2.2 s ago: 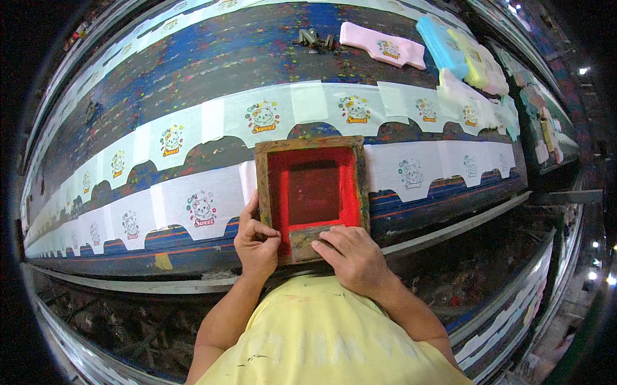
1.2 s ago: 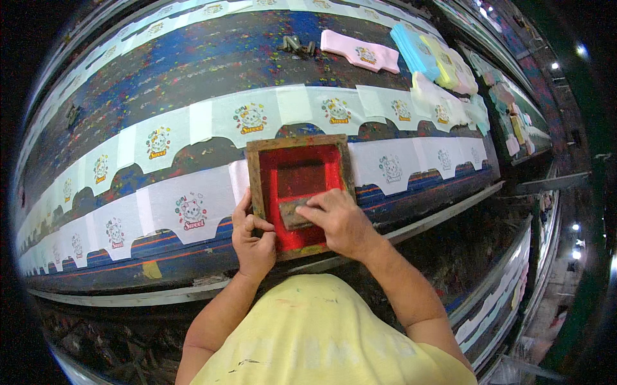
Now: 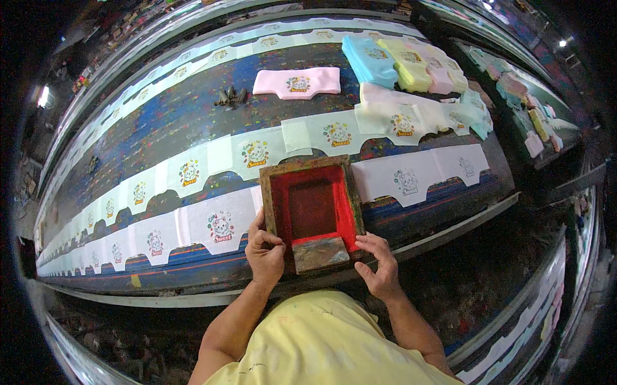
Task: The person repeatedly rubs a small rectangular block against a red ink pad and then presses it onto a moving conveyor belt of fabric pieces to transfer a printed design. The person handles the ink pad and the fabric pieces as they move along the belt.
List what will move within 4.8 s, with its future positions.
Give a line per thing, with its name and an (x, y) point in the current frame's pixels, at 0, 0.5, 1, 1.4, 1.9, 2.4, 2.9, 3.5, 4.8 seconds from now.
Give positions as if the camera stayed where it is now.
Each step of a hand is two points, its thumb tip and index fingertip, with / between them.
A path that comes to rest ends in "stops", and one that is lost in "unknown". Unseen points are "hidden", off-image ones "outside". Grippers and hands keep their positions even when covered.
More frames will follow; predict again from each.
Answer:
wooden screen-printing frame with red ink: (312, 212) (315, 215) (316, 215) (316, 216) (315, 215) (314, 214) (302, 213) (311, 211) (404, 192)
small rectangular squeegee block: (320, 254) (321, 254) (319, 250) (318, 253) (310, 180) (319, 247) (302, 254) (316, 252) (417, 227)
left hand: (279, 246)/(277, 244) (282, 247)/(277, 247) (287, 249)/(281, 250) (287, 248)/(282, 249) (283, 245)/(282, 247) (281, 245)/(279, 247) (266, 243)/(264, 243) (273, 242)/(272, 229) (377, 224)/(378, 222)
right hand: (353, 262)/(358, 243) (341, 276)/(340, 260) (339, 266)/(327, 254) (335, 261)/(322, 250) (329, 184)/(313, 175) (331, 258)/(318, 245) (394, 246)/(399, 228) (408, 273)/(411, 261) (444, 225)/(444, 211)

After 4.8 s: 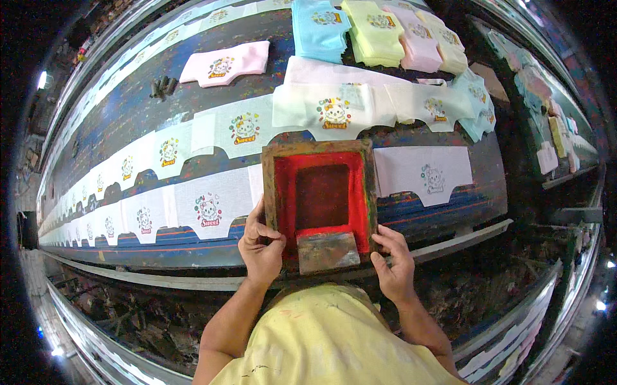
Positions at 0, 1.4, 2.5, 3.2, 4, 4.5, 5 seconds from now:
wooden screen-printing frame with red ink: (321, 204) (322, 206) (323, 202) (409, 189) (431, 188) (427, 186) (426, 187)
small rectangular squeegee block: (328, 252) (324, 254) (322, 246) (415, 234) (439, 227) (444, 219) (439, 226)
left hand: (280, 238)/(277, 239) (285, 237)/(280, 239) (286, 231)/(283, 232) (369, 219)/(376, 223) (395, 217)/(395, 219) stops
right hand: (371, 255)/(375, 237) (337, 263)/(325, 249) (334, 258)/(319, 241) (436, 243)/(445, 223) (450, 244)/(452, 235) (454, 234)/(453, 223) (450, 237)/(444, 223)

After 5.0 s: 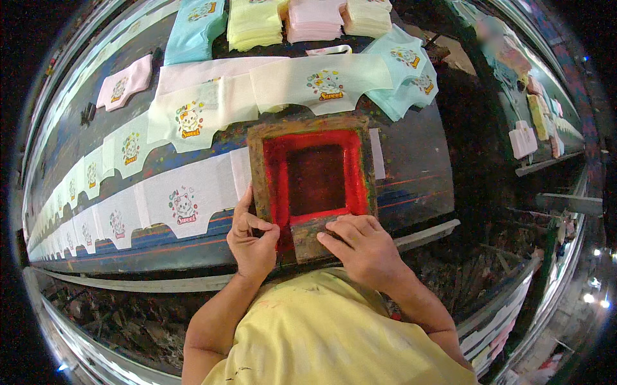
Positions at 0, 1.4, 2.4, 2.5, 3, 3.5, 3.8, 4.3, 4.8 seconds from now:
wooden screen-printing frame with red ink: (314, 187) (316, 183) (161, 193) (146, 207) (232, 213) (443, 195) (504, 208) (531, 209) (542, 248)
small rectangular squeegee block: (320, 239) (322, 234) (190, 238) (170, 240) (254, 268) (421, 240) (486, 233) (521, 218) (535, 249)
left hand: (274, 226)/(267, 230) (278, 225)/(274, 228) (149, 256)/(135, 260) (139, 264)/(127, 267) (206, 280)/(187, 283) (402, 226)/(399, 212) (463, 198)/(467, 185) (513, 184)/(517, 176) (540, 225)/(542, 221)
right hand: (339, 253)/(325, 237) (341, 243)/(318, 232) (352, 283)/(355, 273) (349, 287)/(349, 278) (368, 286)/(367, 280) (486, 273)/(498, 266) (505, 258)/(513, 244) (527, 247)/(534, 241) (530, 272)/(534, 273)

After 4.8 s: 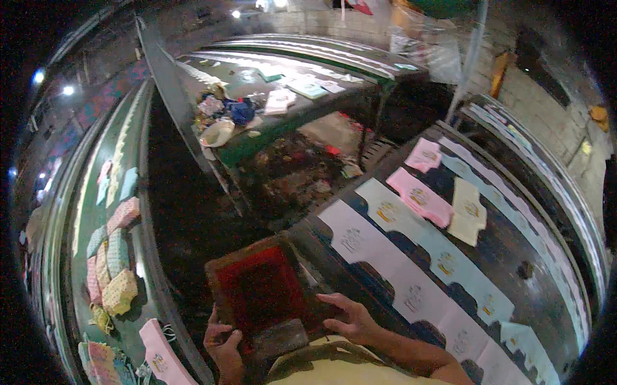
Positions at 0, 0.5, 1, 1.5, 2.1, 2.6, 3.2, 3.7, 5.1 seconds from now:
wooden screen-printing frame with red ink: (262, 298) (284, 233) (310, 209) (388, 180) (346, 250) stops
small rectangular squeegee block: (280, 339) (270, 275) (285, 238) (356, 212) (316, 269) (319, 270) (321, 269) (321, 260) (323, 255)
left hand: (238, 339)/(227, 331) (238, 257)/(237, 242) (269, 210)/(271, 200) (344, 173)/(351, 159) (308, 238)/(308, 234) (308, 241)/(308, 236) (311, 240)/(310, 237) stops
right hand: (324, 326)/(317, 298) (317, 290)/(327, 257) (313, 267)/(337, 246) (402, 240)/(419, 232) (341, 297)/(364, 294) (343, 296)/(365, 292) (347, 295)/(368, 291) (312, 281)/(323, 262) (319, 268)/(324, 253)

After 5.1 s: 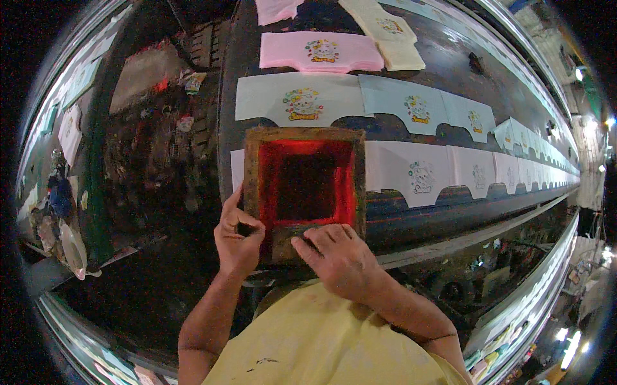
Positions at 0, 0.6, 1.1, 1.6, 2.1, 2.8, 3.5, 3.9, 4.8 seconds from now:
wooden screen-printing frame with red ink: (306, 195) (361, 187) (415, 188) (417, 189) stops
small rectangular squeegee block: (300, 244) (363, 241) (417, 231) (420, 231) stops
left hand: (259, 227)/(258, 227) (310, 223)/(311, 225) (372, 215)/(374, 210) (375, 214)/(375, 192) (378, 213)/(379, 201) (378, 213)/(376, 213) (377, 214)/(376, 214) (373, 216)/(373, 216) (380, 217)/(382, 216)
right hand: (314, 262)/(298, 241) (394, 248)/(406, 224) (439, 241)/(449, 219) (441, 242)/(451, 222) (443, 238)/(452, 220) (444, 243)/(452, 223) (444, 243)/(452, 224) (448, 252)/(453, 228) (459, 253)/(452, 231)

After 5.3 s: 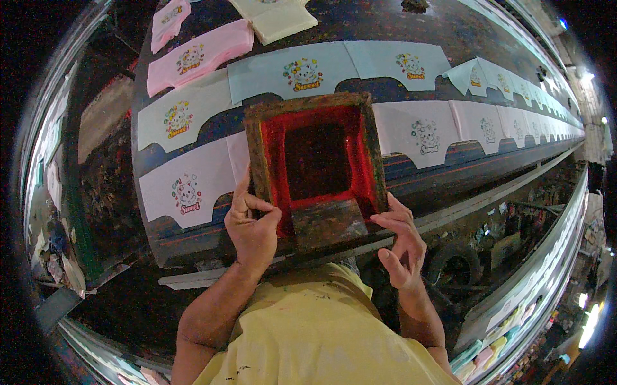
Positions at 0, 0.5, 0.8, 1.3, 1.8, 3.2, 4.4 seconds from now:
wooden screen-printing frame with red ink: (317, 170) (313, 169) (311, 169) (316, 169) (317, 171) (420, 148) (416, 150)
small rectangular squeegee block: (330, 223) (322, 223) (318, 224) (314, 170) (313, 183) (425, 194) (435, 192)
left hand: (274, 211)/(266, 213) (271, 211)/(262, 211) (269, 211)/(259, 211) (277, 214)/(274, 214) (278, 213)/(275, 214) (371, 182)/(359, 147) (383, 184)/(382, 181)
right hand: (377, 254)/(377, 218) (338, 255)/(330, 237) (332, 243)/(315, 223) (343, 170)/(317, 158) (339, 196)/(309, 176) (459, 210)/(465, 189) (447, 206)/(436, 191)

